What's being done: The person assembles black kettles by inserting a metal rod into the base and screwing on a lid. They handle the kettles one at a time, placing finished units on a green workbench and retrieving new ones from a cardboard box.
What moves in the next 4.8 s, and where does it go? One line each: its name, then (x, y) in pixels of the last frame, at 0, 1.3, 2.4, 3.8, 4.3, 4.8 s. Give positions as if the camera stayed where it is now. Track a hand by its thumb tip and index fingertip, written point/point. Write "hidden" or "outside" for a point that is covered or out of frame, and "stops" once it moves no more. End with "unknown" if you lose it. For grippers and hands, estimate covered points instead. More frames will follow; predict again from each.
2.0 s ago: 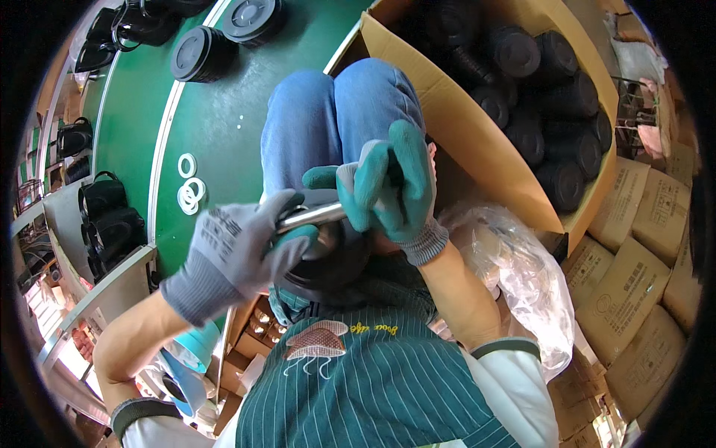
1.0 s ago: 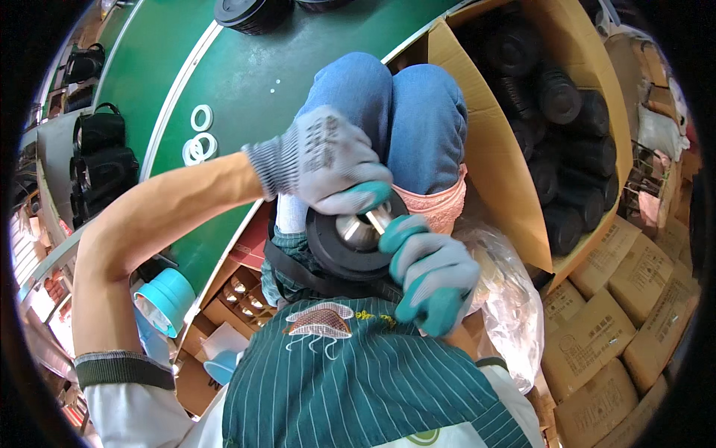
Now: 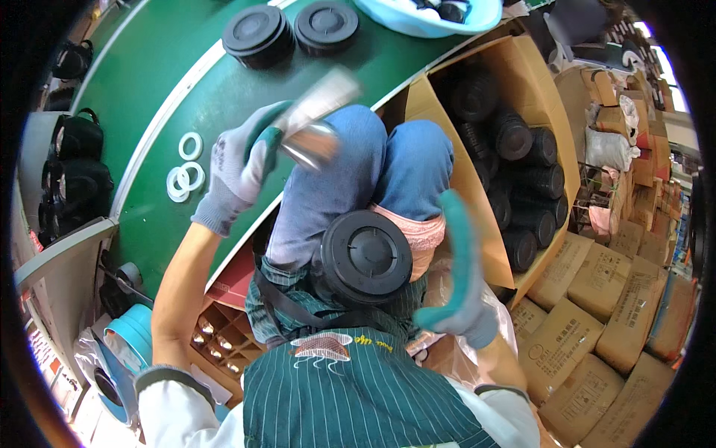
metal T-handle socket wrench: (311, 125) (229, 129) stops
black kettle: (360, 263) (164, 29) outside stops
black kettle: (76, 138) (76, 138) (88, 103) (224, 214) (224, 203) (242, 236)
round black base lid: (253, 29) (253, 29) (253, 29) (240, 30) (216, 131) (294, 244)
left hand: (281, 132)/(289, 112) (160, 49)/(140, 32) (88, 127)/(81, 110) (229, 228)/(239, 201) (228, 215)/(239, 190) (218, 224)/(234, 203)
right hand: (398, 328)/(438, 217) (349, 138)/(282, 150) (306, 156)/(274, 135) (228, 65)/(248, 2) (233, 220)/(196, 84) (301, 321)/(273, 197)

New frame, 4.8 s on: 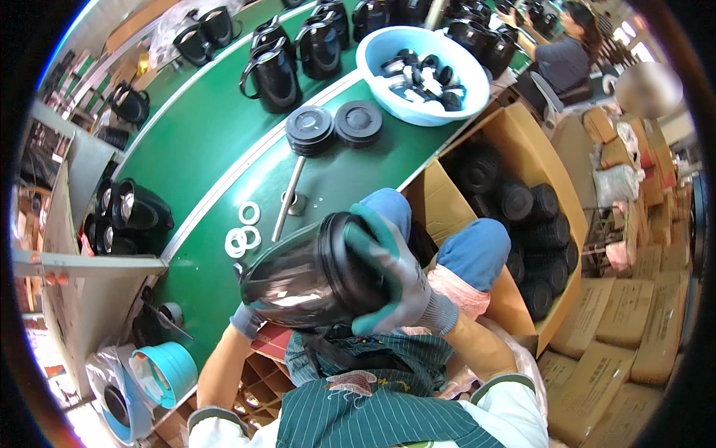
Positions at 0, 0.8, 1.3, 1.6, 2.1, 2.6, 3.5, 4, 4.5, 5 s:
black kettle: (304, 278) (378, 296) (355, 306) (388, 282) (399, 290) (401, 291) (375, 276) (388, 286) (404, 292) (438, 290)
round black base lid: (356, 269) (434, 276) (449, 324) (475, 288) (477, 294) (452, 276) (439, 266) (449, 280) (470, 292) hidden
left hand: (279, 272)/(293, 259) (294, 276)/(291, 257) (294, 268)/(312, 266) (298, 261)/(307, 242) (318, 254)/(328, 238) (315, 265)/(318, 243) (312, 254)/(317, 233) (322, 262)/(322, 235) (330, 274)/(331, 245) (403, 343)/(441, 259)
right hand: (354, 328)/(350, 232) (418, 261)/(407, 212) (396, 386)/(428, 305) (463, 308)/(473, 227) (453, 323)/(463, 259) (454, 264)/(431, 234) (440, 263)/(426, 223) (437, 306)/(435, 231) (462, 324)/(467, 245) (470, 275)/(447, 259)

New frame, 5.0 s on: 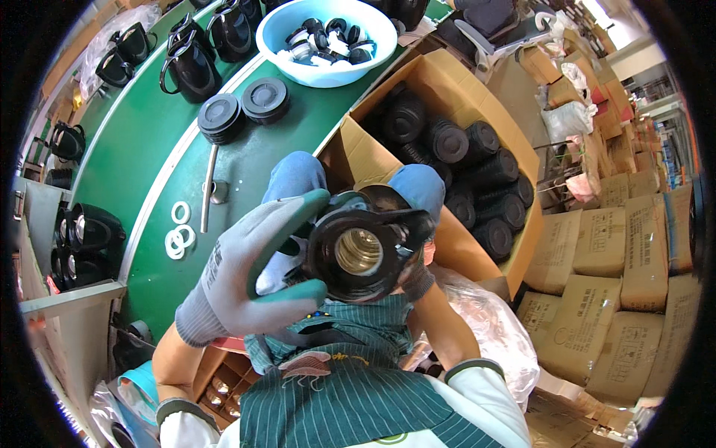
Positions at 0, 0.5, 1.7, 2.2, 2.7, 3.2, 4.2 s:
metal T-handle socket wrench: (210, 190) (210, 190) (210, 190) (210, 190) (210, 190) (210, 190) (223, 178)
black kettle: (364, 244) (364, 230) (380, 212) (410, 211) (409, 205) (414, 202) (317, 252)
round black base lid: hidden hidden (448, 203) hidden hidden hidden (317, 237)
left hand: (305, 303)/(316, 200) (297, 305)/(304, 235) (348, 260)/(327, 204) (399, 261)/(390, 216) (415, 249)/(399, 218) (390, 248)/(380, 199) (234, 191)/(218, 173)
right hand: (403, 222)/(375, 211) (406, 192)/(391, 176) (443, 233)/(444, 197) (458, 228)/(433, 204) (451, 226)/(421, 204) (454, 225)/(432, 196) (317, 293)/(342, 198)

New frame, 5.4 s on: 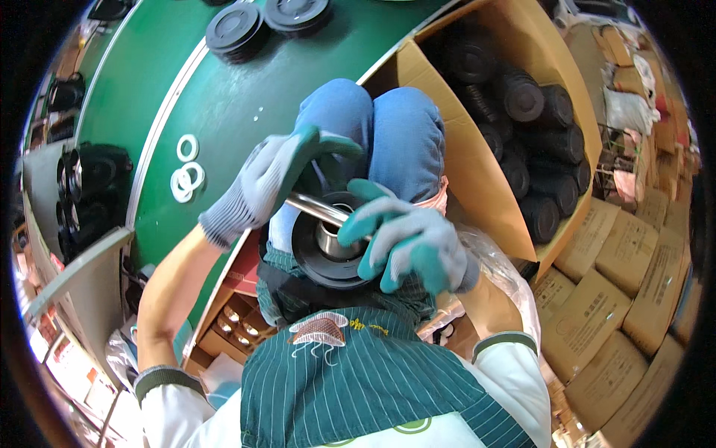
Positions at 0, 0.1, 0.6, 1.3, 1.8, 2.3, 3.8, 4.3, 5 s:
metal T-handle socket wrench: (330, 221) (328, 215) (345, 191) (386, 209) (359, 265) (225, 114) (234, 110) stops
black kettle: (333, 249) (333, 249) (333, 249) (333, 249) (333, 249) (344, 266) outside stops
black kettle: (98, 171) (98, 171) (98, 171) (98, 171) (98, 171) (98, 171) (78, 166) (106, 151) (196, 176)
left hand: (307, 149)/(327, 140) (330, 147)/(352, 128) (467, 169)/(471, 169) (386, 264)/(344, 201) (325, 287)/(354, 226) (246, 128)/(224, 112) (118, 118)/(88, 116) (114, 201)/(95, 180) (211, 199)/(194, 172)
right hand: (420, 267)/(402, 276) (400, 302)/(395, 291) (297, 329)/(317, 297) (395, 136)/(352, 135) (383, 222)/(409, 183) (342, 297)/(370, 231) (341, 113)/(284, 122) (186, 194)/(136, 130) (183, 234)/(190, 178)

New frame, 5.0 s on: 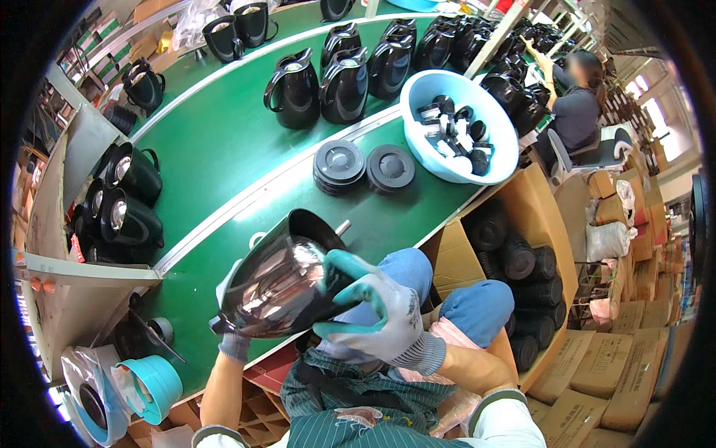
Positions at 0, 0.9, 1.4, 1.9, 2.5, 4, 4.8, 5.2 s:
metal T-handle socket wrench: (341, 228) (341, 228) (341, 228) (341, 228) (341, 228) (318, 250) (444, 350) (433, 354)
black kettle: (285, 280) (275, 299) (341, 324) (371, 349) (363, 338) (395, 354) (394, 363) (394, 363)
round black base lid: (339, 160) (320, 285) (416, 319) (437, 343) (438, 342) (407, 342) (402, 356) (402, 356)
left hand: (275, 300)/(266, 270) (268, 298)/(282, 277) (288, 319)/(297, 298) (328, 344)/(345, 335) (320, 329)/(327, 309) (317, 268)/(301, 243) (422, 360)/(429, 331) (428, 308)/(455, 295)
right hand: (327, 333)/(340, 295) (332, 356)/(308, 259) (406, 347)/(408, 298) (434, 344)/(423, 301) (438, 356)/(439, 314) (402, 370)/(441, 325) (476, 327)/(465, 305) (419, 430)/(425, 419)

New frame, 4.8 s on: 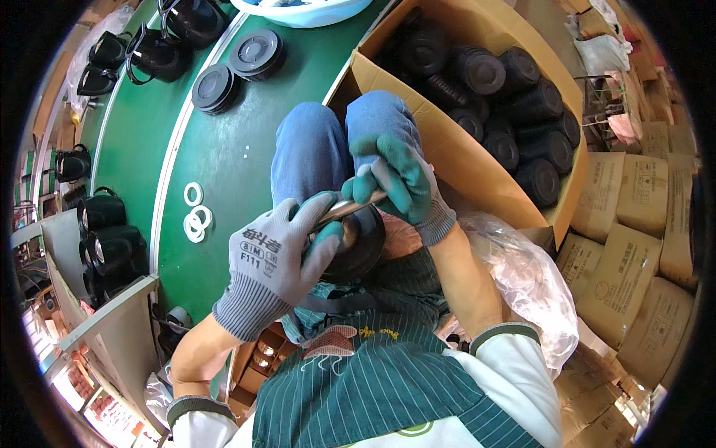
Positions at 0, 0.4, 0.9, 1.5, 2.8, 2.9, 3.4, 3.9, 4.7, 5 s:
metal T-handle socket wrench: (341, 213) (328, 229) (334, 216) (331, 186) (212, 192) (212, 192) (212, 192) (212, 192) hidden hidden
black kettle: (349, 246) (349, 246) (349, 246) (349, 246) (358, 137) (335, 140) (122, 137) (109, 113) stops
black kettle: (102, 213) (102, 213) (102, 213) (102, 213) (102, 213) (102, 213) (102, 213) (102, 213) (152, 206) (193, 231)
left hand: (326, 236)/(323, 194) (319, 166)/(333, 133) (391, 158)/(397, 112) (361, 241)/(306, 185) (228, 250)/(191, 213) (247, 266)/(195, 224) (132, 142)/(112, 130) (104, 143)/(87, 145) (160, 263)/(149, 240) (191, 276)/(175, 254)
right hand: (400, 161)/(367, 138) (365, 334)/(370, 316) (270, 323)/(264, 298) (353, 128)/(349, 153) (412, 120)/(357, 123) (394, 112)/(333, 119) (301, 108)/(262, 132) (323, 113)/(281, 130) (193, 232)/(155, 213) (232, 271)/(218, 236)

